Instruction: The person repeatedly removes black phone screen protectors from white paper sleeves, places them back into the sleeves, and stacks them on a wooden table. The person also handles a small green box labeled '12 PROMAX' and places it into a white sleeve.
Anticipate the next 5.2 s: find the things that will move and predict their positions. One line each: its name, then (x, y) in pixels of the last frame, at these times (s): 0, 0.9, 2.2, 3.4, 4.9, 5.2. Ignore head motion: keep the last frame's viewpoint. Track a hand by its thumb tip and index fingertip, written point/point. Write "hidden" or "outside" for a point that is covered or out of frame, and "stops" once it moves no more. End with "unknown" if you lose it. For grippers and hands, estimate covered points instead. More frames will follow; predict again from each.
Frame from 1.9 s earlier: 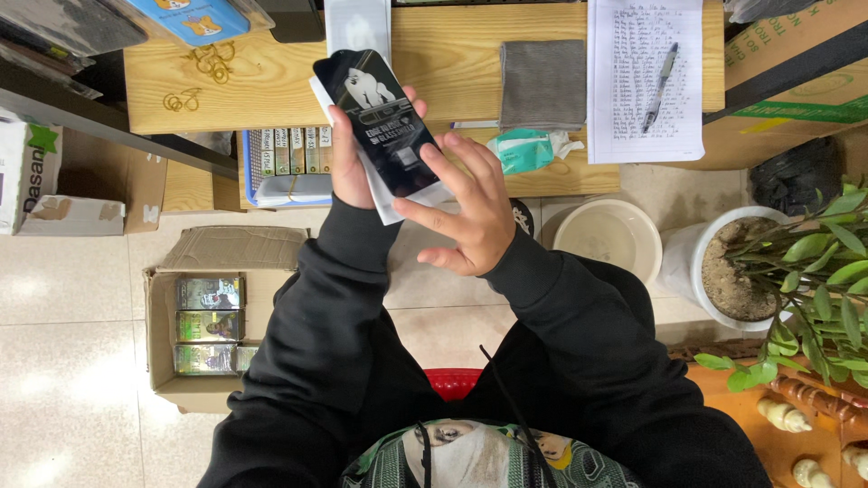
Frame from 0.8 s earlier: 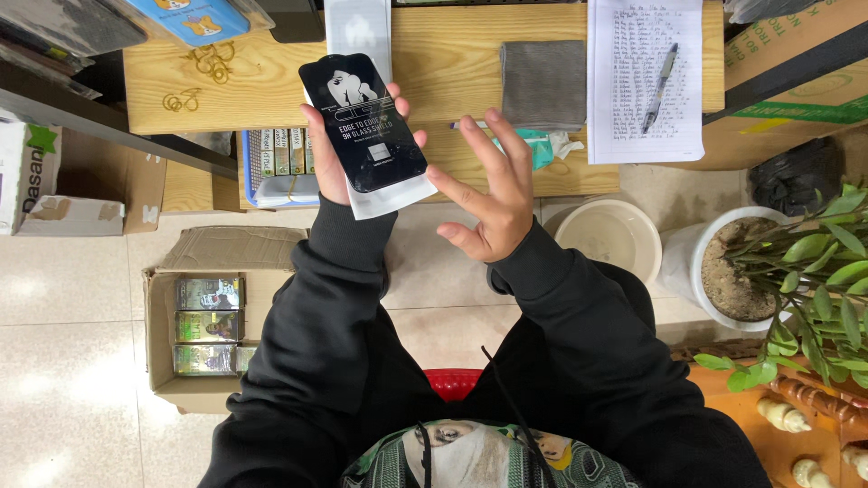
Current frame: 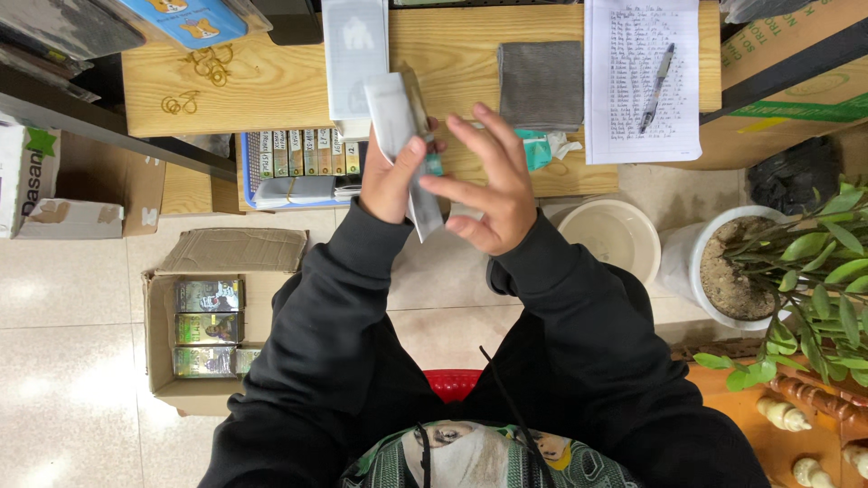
black screen protector: (422, 129) (481, 169) (506, 174) stops
white paper sleeve: (399, 146) (457, 168) (434, 149) (429, 146) stops
left hand: (419, 142)/(412, 108) (496, 230)/(466, 122) (459, 170)/(446, 121) (457, 163)/(442, 128) (458, 172)/(432, 116) (457, 173)/(429, 115)
right hand: (451, 233)/(421, 190) (519, 162)/(494, 106) (575, 127)/(491, 99) (568, 119)/(489, 97) (577, 128)/(491, 98) (576, 127)/(491, 98)

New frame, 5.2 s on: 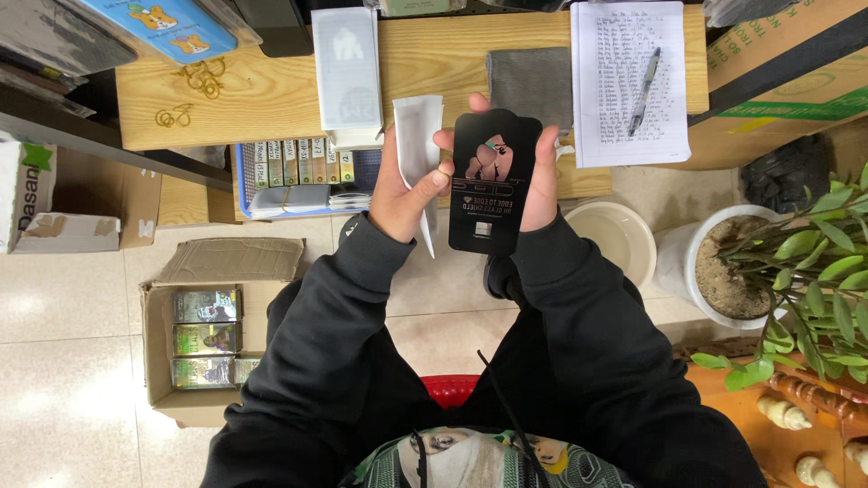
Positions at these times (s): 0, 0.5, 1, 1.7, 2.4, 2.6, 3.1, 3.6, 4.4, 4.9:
black screen protector: (491, 182) (491, 181) (490, 179) (488, 177) (487, 177) (489, 178) (473, 164) (446, 165) stops
white paper sleeve: (418, 152) (418, 152) (417, 152) (416, 153) (416, 153) (416, 154) (433, 164) (417, 232) (412, 239) (411, 240)
left hand: (446, 180)/(418, 123) (446, 178)/(419, 121) (445, 175)/(421, 120) (444, 170)/(428, 135) (442, 169)/(431, 137) (443, 169)/(431, 136) (466, 201)/(425, 130) (413, 174)/(475, 164) (407, 167)/(480, 184) (403, 160)/(479, 177)
right hand: (559, 133)/(476, 106) (558, 132)/(475, 104) (555, 130)/(475, 103) (551, 123)/(474, 102) (551, 124)/(474, 100) (552, 126)/(476, 102) (508, 151)/(489, 93) (506, 141)/(490, 95) (496, 161)/(501, 108) (493, 159)/(499, 104)

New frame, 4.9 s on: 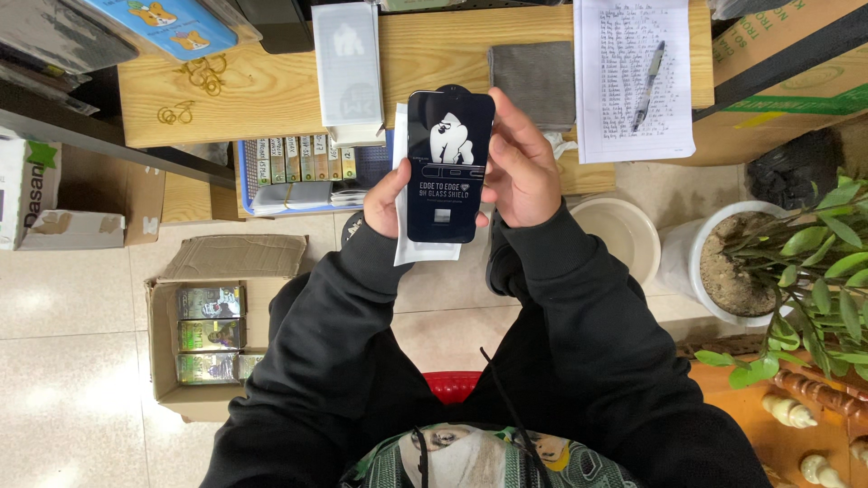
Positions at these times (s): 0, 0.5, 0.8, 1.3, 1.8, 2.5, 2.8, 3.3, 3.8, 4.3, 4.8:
black screen protector: (448, 165) (478, 194) (507, 170) (518, 181) (539, 163) (551, 155) (538, 163) (503, 153) hidden hidden hidden
white paper sleeve: (412, 235) (429, 239) (452, 212) (448, 190) (442, 225) (456, 241) (458, 245) (469, 245) (441, 206) (445, 191) (389, 158)
left hand: (403, 154)/(480, 171) (442, 179)/(511, 195) (454, 178)/(481, 174) (453, 177)/(453, 195) (459, 195)/(468, 182) (476, 226)/(476, 225) (482, 233)/(483, 233) (480, 205)/(485, 202) (440, 157)/(436, 161) (460, 175)/(449, 169) (343, 108)/(358, 119)
right hand: (494, 152)/(500, 97) (526, 151)/(484, 94) (588, 108)/(524, 70) (538, 127)/(502, 84) (616, 97)/(551, 69) (632, 84)/(561, 60) (609, 91)/(537, 72) (550, 116)/(496, 94) (452, 187)/(448, 148) (461, 164)/(456, 140) (406, 237)/(413, 251)

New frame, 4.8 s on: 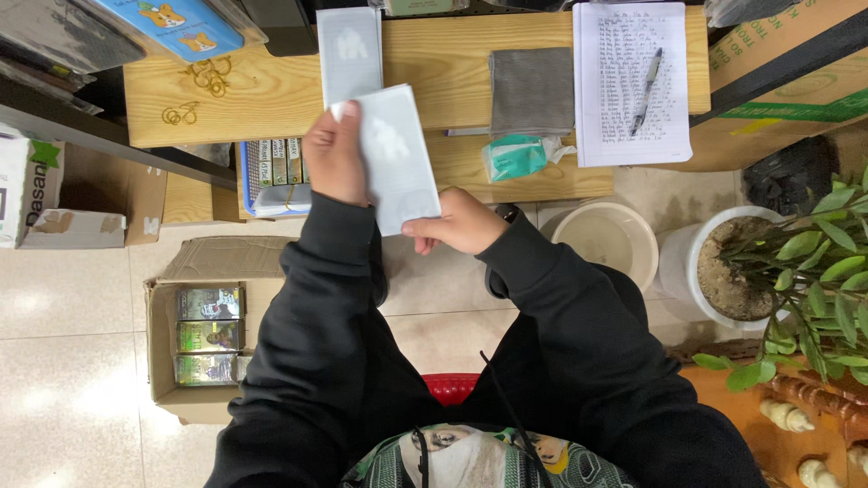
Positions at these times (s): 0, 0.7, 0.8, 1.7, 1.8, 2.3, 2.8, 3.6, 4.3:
white paper sleeve: (391, 160) (479, 176) (480, 179) (352, 71) (349, 63) hidden hidden hidden hidden
stack of white sleeves: (350, 57) (350, 57) (350, 57) (350, 57) (350, 57) (343, 67) (386, 80) (453, 89) (436, 131)
left hand: (346, 111)/(361, 122) (473, 173)/(461, 188) (476, 180)/(463, 193) (343, 82)/(332, 64) (385, 90)/(331, 64) (372, 119)/(322, 65) (406, 138)/(356, 70) (449, 115)/(424, 69) (441, 152)/(450, 123)
right hand: (407, 238)/(414, 252) (493, 120)/(487, 142) (506, 117)/(498, 139) (499, 118)/(488, 138) (492, 119)/(482, 139) (474, 141)/(470, 151) (438, 145)/(445, 125) (464, 114)/(485, 84) (465, 135)/(463, 118)

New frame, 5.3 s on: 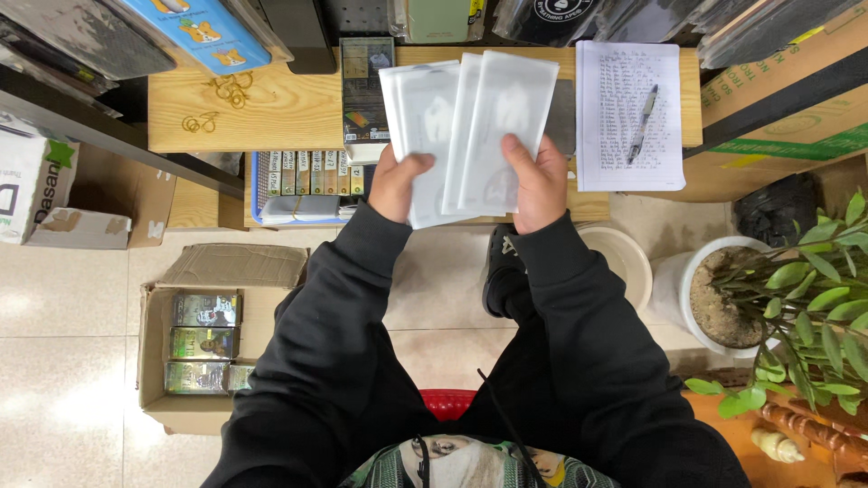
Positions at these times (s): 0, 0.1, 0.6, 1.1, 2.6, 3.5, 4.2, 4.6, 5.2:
stack of white sleeves: (468, 138) (464, 140) (471, 135) (458, 138) (463, 130) (457, 121) (459, 102) (451, 116) (476, 134)
left hand: (428, 169)/(431, 135) (446, 170)/(446, 132) (421, 166)/(425, 138) (432, 162)/(429, 131) (413, 138)/(419, 134) (455, 142)/(433, 103) (454, 124)/(427, 70) (441, 113)/(433, 88) (371, 150)/(323, 124)
right hand: (508, 135)/(510, 137) (497, 142)/(501, 141) (520, 128)/(516, 126) (500, 139)/(497, 134) (510, 134)/(511, 129) (468, 146)/(474, 131) (461, 125)/(477, 102) (460, 147)/(475, 138) (462, 157)/(468, 158)

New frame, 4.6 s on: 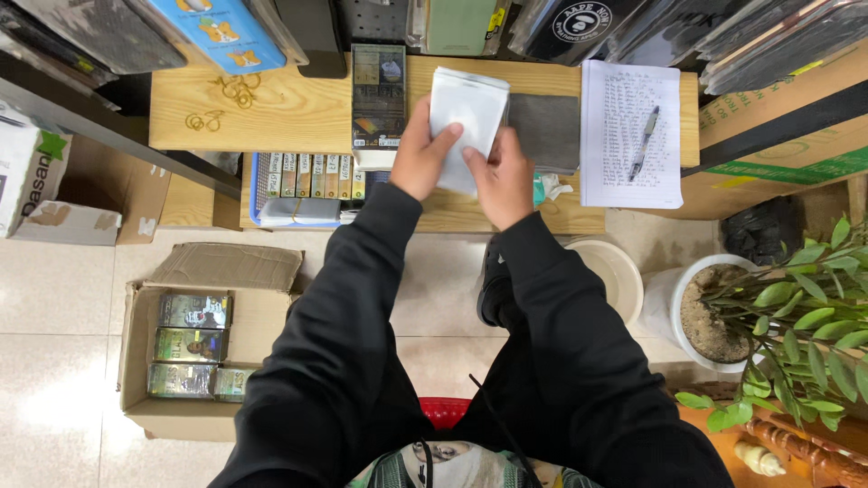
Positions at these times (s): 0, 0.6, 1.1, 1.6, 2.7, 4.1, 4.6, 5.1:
stack of white sleeves: (467, 125) (490, 145) (467, 162) (489, 153) (475, 207) (506, 170) (501, 166) hidden
green 12 PROMAX box: (378, 98) (383, 97) (391, 115) (388, 98) (396, 83) (402, 162) (401, 167) (393, 164)
left hand: (456, 122)/(449, 96) (380, 154)/(333, 125) (413, 192)/(413, 148) (410, 191)/(411, 144) (411, 193)/(420, 159) (458, 206)/(439, 192) (465, 202)/(454, 189) (455, 201)/(443, 177)
right hand: (472, 156)/(488, 148) (477, 167)/(481, 168) (463, 200)/(466, 195) (485, 181)/(485, 184) (485, 228)/(484, 230) (518, 148)/(520, 135) (498, 175)/(514, 144) (512, 165)/(513, 137)

